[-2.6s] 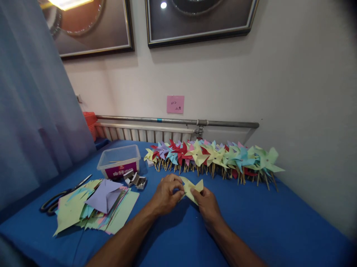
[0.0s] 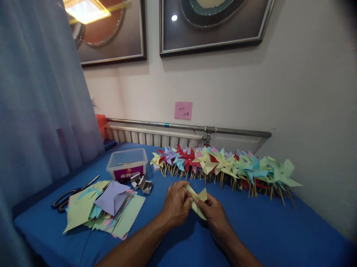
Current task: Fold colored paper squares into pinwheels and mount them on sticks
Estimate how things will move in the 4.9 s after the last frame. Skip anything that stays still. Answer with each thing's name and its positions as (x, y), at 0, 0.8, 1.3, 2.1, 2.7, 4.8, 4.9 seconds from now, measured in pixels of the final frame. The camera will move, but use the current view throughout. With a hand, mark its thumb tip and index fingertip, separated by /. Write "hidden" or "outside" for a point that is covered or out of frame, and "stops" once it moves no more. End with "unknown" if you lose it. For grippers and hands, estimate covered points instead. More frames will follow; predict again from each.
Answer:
left hand: (188, 198)/(190, 201) (188, 198)/(191, 200) (184, 189)/(183, 187) (195, 200)/(189, 199) (194, 201)/(189, 199) (134, 154)/(132, 155) (139, 155)/(140, 155)

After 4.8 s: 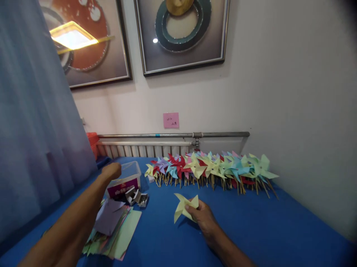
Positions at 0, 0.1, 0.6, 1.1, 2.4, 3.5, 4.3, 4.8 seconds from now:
pale yellow paper pinwheel: (186, 207) (187, 205) (192, 202) stops
thin wooden stick: hidden hidden (170, 187) (179, 202) stops
left hand: (127, 169)/(125, 170) (131, 169)/(133, 169) (162, 194)/(167, 195) (174, 204)/(177, 209) stops
right hand: (185, 203)/(187, 202) (186, 202)/(188, 200) (190, 200)/(192, 198) stops

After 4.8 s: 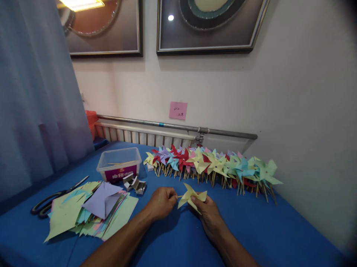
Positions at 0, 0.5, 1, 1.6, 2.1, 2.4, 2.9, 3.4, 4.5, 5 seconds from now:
pale yellow paper pinwheel: (192, 197) (192, 197) (192, 197) (192, 197) (192, 197) (193, 196) (194, 195) (196, 194) (199, 194) (200, 194)
left hand: (176, 197)/(176, 202) (177, 197)/(177, 202) (176, 197)/(177, 202) (176, 197)/(177, 201) (177, 198)/(177, 203) (177, 198)/(178, 203) (178, 199)/(178, 203) (177, 198)/(179, 202) (173, 203)/(176, 205) (174, 204)/(176, 206)

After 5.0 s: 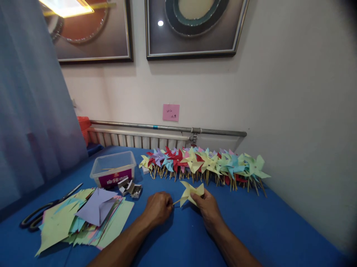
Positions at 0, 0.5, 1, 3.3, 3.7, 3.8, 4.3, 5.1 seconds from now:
pale yellow paper pinwheel: (191, 193) (185, 185) (174, 163) stops
thin wooden stick: (176, 202) (173, 197) (170, 178) (174, 177) stops
lavender paper square: (98, 206) (98, 206) (98, 206) (98, 206) (98, 206) (98, 206) (98, 206) (131, 212)
left hand: (169, 205)/(172, 207) (167, 201)/(169, 203) (168, 183)/(170, 185) unknown
right hand: (189, 191)/(192, 189) (200, 183)/(198, 187) (195, 186)/(194, 189) (190, 189)/(190, 197) (191, 189)/(191, 197) (192, 190)/(191, 197) (191, 190)/(190, 197) (186, 193)/(186, 200)

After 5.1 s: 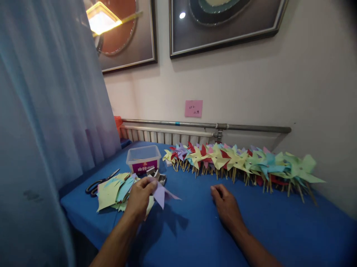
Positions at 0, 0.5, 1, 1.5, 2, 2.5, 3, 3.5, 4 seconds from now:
lavender paper square: (161, 193) (199, 188) (204, 190) (203, 192) (204, 190) (206, 192) (206, 194) stops
left hand: (158, 182)/(158, 184) (196, 178)/(192, 182) (198, 178)/(196, 185) (203, 186)/(201, 185) (202, 185)/(198, 186) (201, 185)/(195, 186) (194, 185)/(195, 187) (196, 189)/(199, 193) (197, 189)/(198, 195)
right hand: (210, 186)/(210, 192) (205, 190)/(202, 189) (208, 187)/(204, 188) (209, 187)/(203, 189) (211, 185)/(205, 184) (208, 186)/(203, 187) (206, 187)/(203, 190) stops

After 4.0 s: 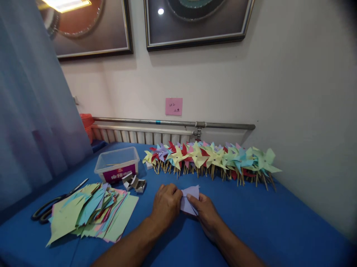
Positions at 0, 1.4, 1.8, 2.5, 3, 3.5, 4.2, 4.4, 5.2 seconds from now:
left hand: (178, 193)/(180, 199) (186, 193)/(180, 195) (185, 193)/(180, 194) (184, 194)/(180, 195) (184, 194)/(180, 195) (184, 196)/(181, 196) (186, 196)/(182, 197) stops

